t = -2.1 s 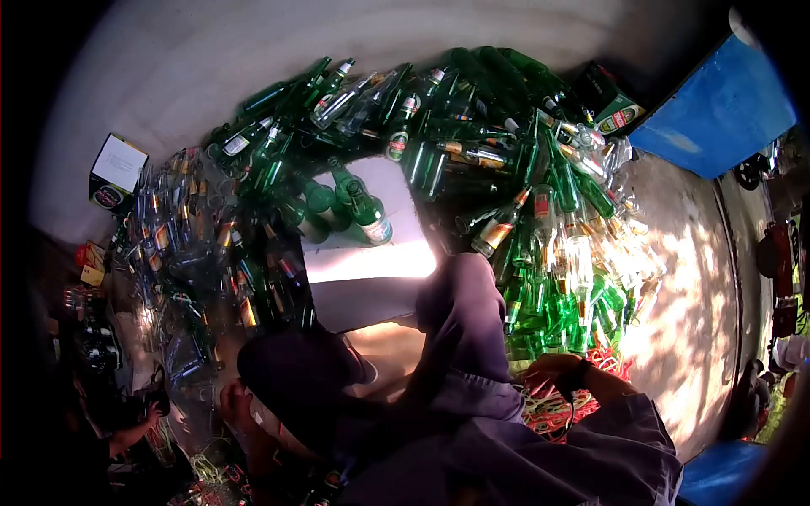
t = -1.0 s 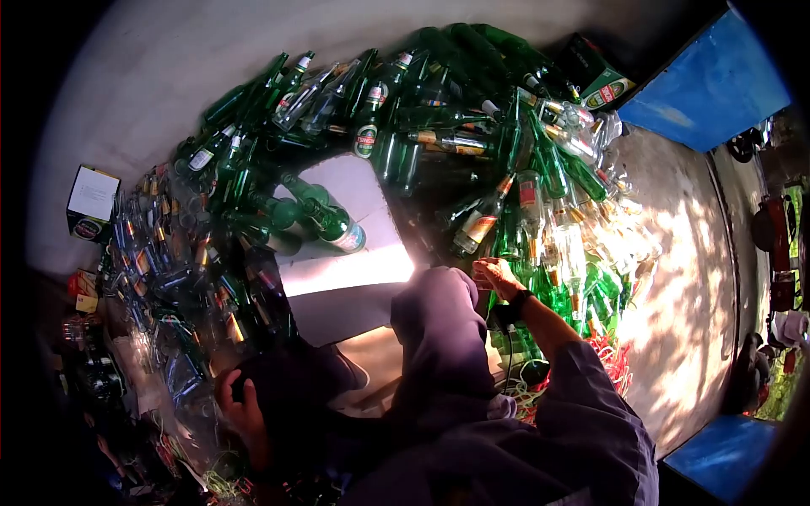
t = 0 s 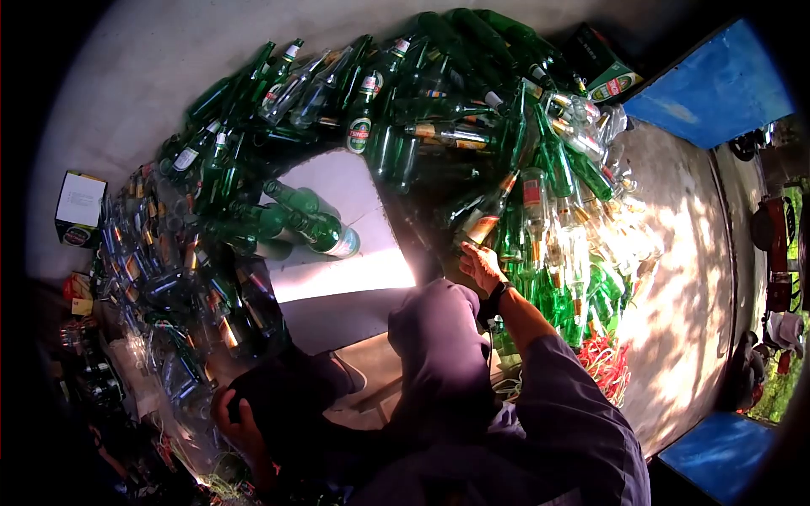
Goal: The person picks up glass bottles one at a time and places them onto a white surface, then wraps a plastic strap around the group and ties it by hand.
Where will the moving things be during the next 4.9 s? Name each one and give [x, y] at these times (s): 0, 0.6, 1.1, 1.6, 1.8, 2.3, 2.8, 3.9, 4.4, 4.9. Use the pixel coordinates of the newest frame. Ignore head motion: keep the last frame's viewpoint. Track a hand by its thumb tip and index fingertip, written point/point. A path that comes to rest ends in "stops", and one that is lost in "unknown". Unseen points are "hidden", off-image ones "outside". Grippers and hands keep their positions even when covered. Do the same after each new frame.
clear glass bottle with gold and red label: [485, 218] [482, 224] [491, 244] [496, 251] [502, 255] [536, 304] [553, 330] [544, 329] stops
dark green bottle with pale label: hidden hidden hidden hidden hidden [506, 310] [506, 310] [506, 310] [498, 299] [487, 305]
right hand: [463, 240]/[465, 242] [466, 240]/[464, 240] [486, 270]/[478, 268] [490, 274]/[484, 273] [492, 278]/[487, 275] [516, 325]/[512, 323] [527, 351]/[531, 352] [491, 341]/[501, 337] [482, 315]/[497, 315] [474, 333]/[472, 334]

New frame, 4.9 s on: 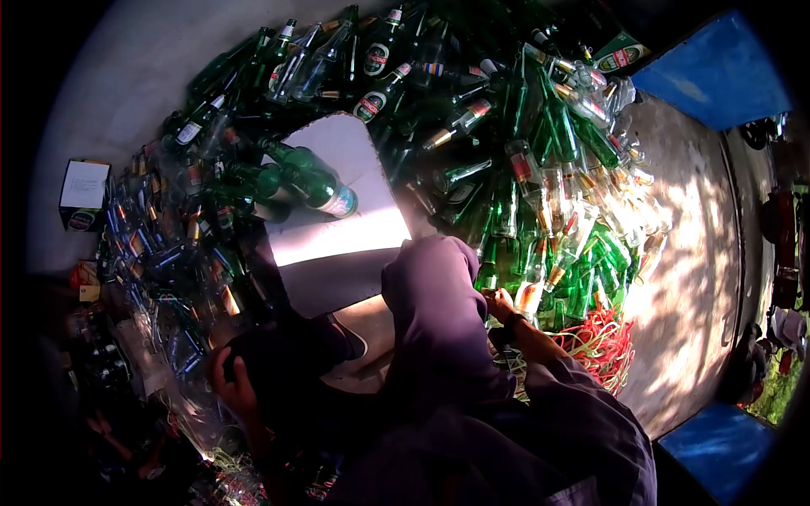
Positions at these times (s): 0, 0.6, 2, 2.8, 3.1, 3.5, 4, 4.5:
dark green bottle with pale label: [489, 269] [508, 253] [246, 276] [249, 257] [256, 252] [261, 250] [260, 247] [257, 240]
left hand: [235, 358]/[227, 349] [226, 363]/[223, 350] [243, 260]/[238, 256] [245, 241]/[241, 240] [248, 238]/[244, 233] [248, 238]/[244, 232] [247, 234]/[243, 230] [244, 233]/[238, 224]
right hand: [476, 300]/[474, 301] [495, 291]/[512, 273] [500, 382]/[501, 380] [455, 343]/[476, 331] [639, 351]/[646, 327] [575, 265]/[570, 233] [364, 465]/[348, 429] outside/[304, 462]

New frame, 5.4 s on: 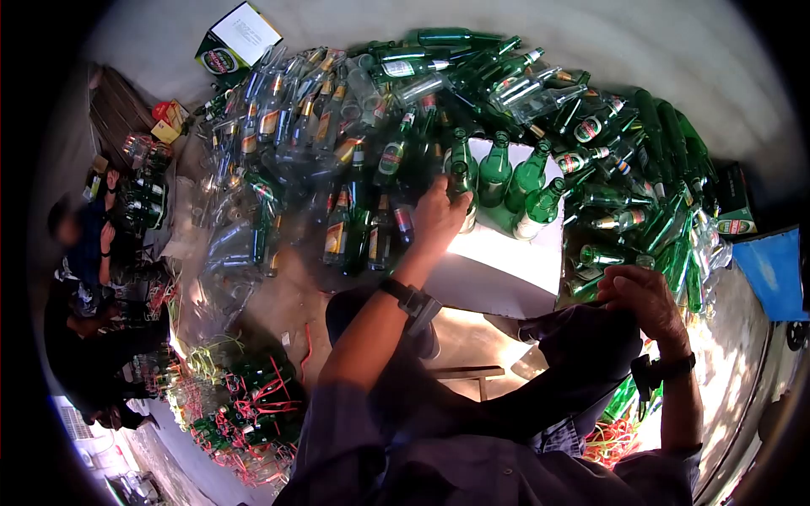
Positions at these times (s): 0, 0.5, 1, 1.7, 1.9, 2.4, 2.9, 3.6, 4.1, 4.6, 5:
plain green glass bottle: hidden [402, 268] [402, 268] [402, 268] [402, 268] [402, 268] [402, 268] [407, 262] [404, 285] [377, 283] [338, 205]
left hand: [464, 191]/[452, 179] [343, 209]/[348, 206] [398, 372]/[397, 370] [389, 394]/[385, 384] [387, 393]/[383, 381] [374, 339]/[365, 325] [391, 297]/[376, 285] [400, 283]/[383, 265] [403, 306]/[391, 299] [376, 308]/[378, 305] [341, 284]/[342, 229]
right hand: [618, 276]/[607, 272] [613, 297]/[614, 279] [590, 287]/[589, 272] [605, 337]/[609, 326] [608, 346]/[609, 337] [614, 343]/[619, 332] [602, 323]/[604, 313] [595, 315]/[597, 302] [594, 312]/[597, 302] [588, 323]/[594, 310] [561, 322]/[566, 283]

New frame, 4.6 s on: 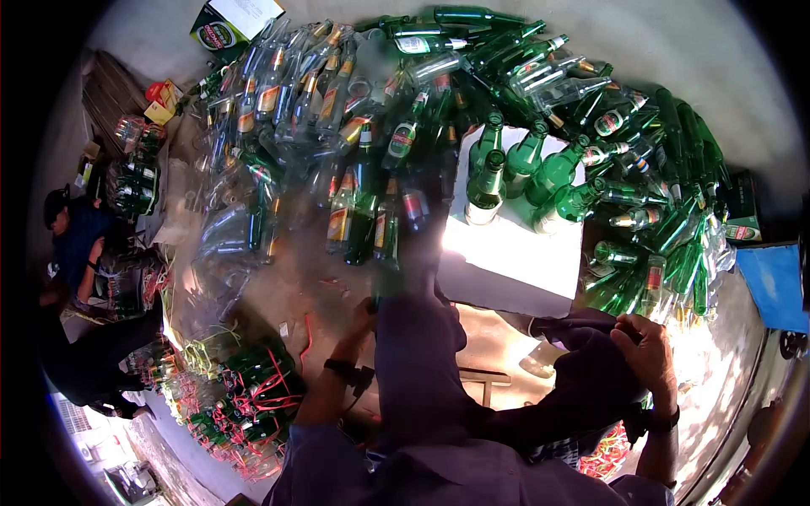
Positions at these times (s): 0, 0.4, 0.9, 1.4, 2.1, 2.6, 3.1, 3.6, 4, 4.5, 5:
plain green glass bottle: [386, 276] [365, 197] [559, 288] [543, 240] [534, 191] stops
left hand: [385, 302]/[386, 298] [369, 299]/[366, 228] [492, 340]/[510, 278] [439, 352]/[445, 327] [436, 349]/[438, 332] [398, 353]/[403, 336] [346, 274]/[343, 272] [360, 255]/[347, 252] [362, 259]/[348, 253] [365, 259]/[348, 255] [383, 258]/[366, 256]
right hand: [618, 332]/[623, 318] [615, 343]/[619, 301] [659, 298]/[640, 285] [566, 216]/[571, 221] [529, 180]/[543, 182] [543, 208]/[555, 190] [630, 321]/[631, 307] [632, 336]/[634, 324] [631, 332]/[633, 320] [632, 328]/[631, 318] [630, 324]/[628, 316]

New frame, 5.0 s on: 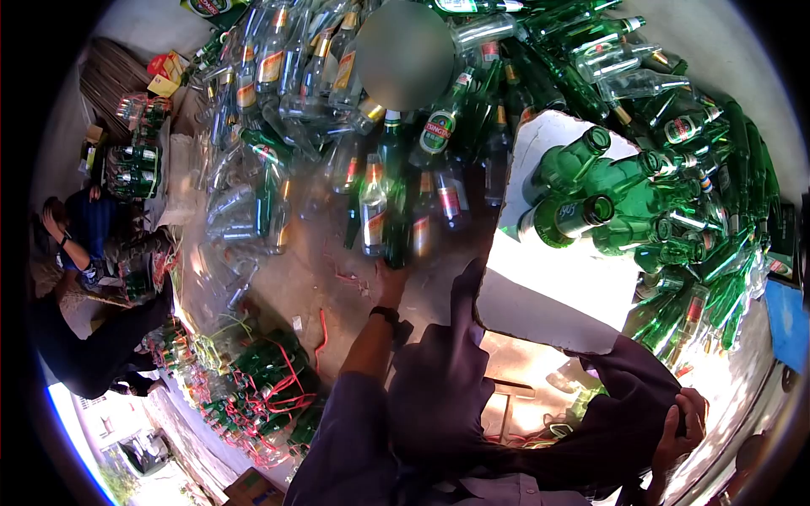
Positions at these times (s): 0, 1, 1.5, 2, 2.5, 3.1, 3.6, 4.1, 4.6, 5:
green glass bottle with gold neck foil: [397, 229] [375, 284] [524, 502] [643, 478] [659, 383] [653, 312] stops
left hand: [410, 258]/[390, 252] [387, 343]/[378, 313] outside/[481, 481] [565, 489]/[600, 452] [571, 433]/[585, 391] [560, 395]/[563, 360] [543, 444]/[556, 399] [379, 225]/[382, 221] [426, 165]/[409, 148] [446, 152]/[421, 134]
right hand: [678, 407]/[679, 397] [672, 427]/[680, 417] outside/[654, 498] [655, 505]/[656, 473] [666, 384]/[678, 365] [645, 316]/[658, 300] [639, 331]/[653, 310] [669, 448]/[691, 425] [678, 418]/[691, 402] [680, 417]/[692, 397]

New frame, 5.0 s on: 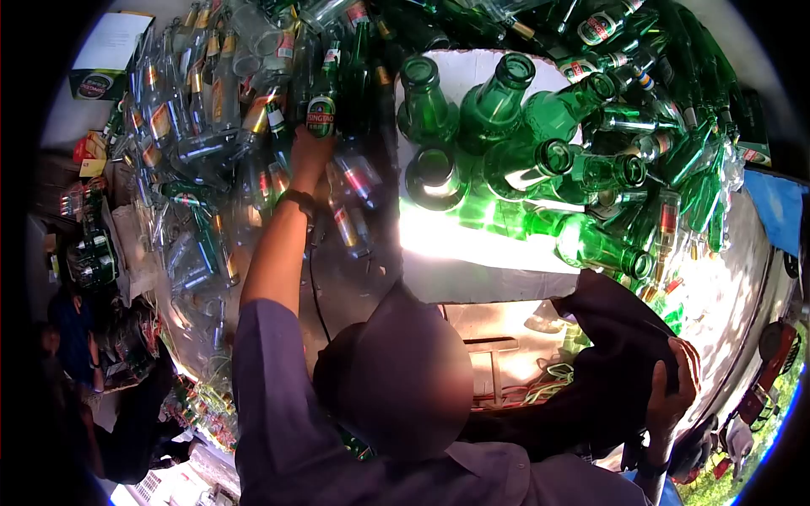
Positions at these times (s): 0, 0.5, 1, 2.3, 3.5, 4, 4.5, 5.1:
green bottle with Tsingtao label: [321, 111] [316, 122] [244, 197] [532, 475] [537, 359] [548, 331] [550, 336] [550, 319]
left hand: [334, 135]/[307, 127] [332, 146]/[313, 140] [279, 220]/[265, 193] [505, 459]/[505, 420] [549, 337]/[551, 310] [557, 310]/[558, 284] [563, 318]/[557, 291] [559, 300]/[547, 273]
right hand: [666, 364]/[676, 339] [661, 367]/[675, 343] [655, 375]/[665, 359] [535, 495]/[550, 458] outside outside outside outside

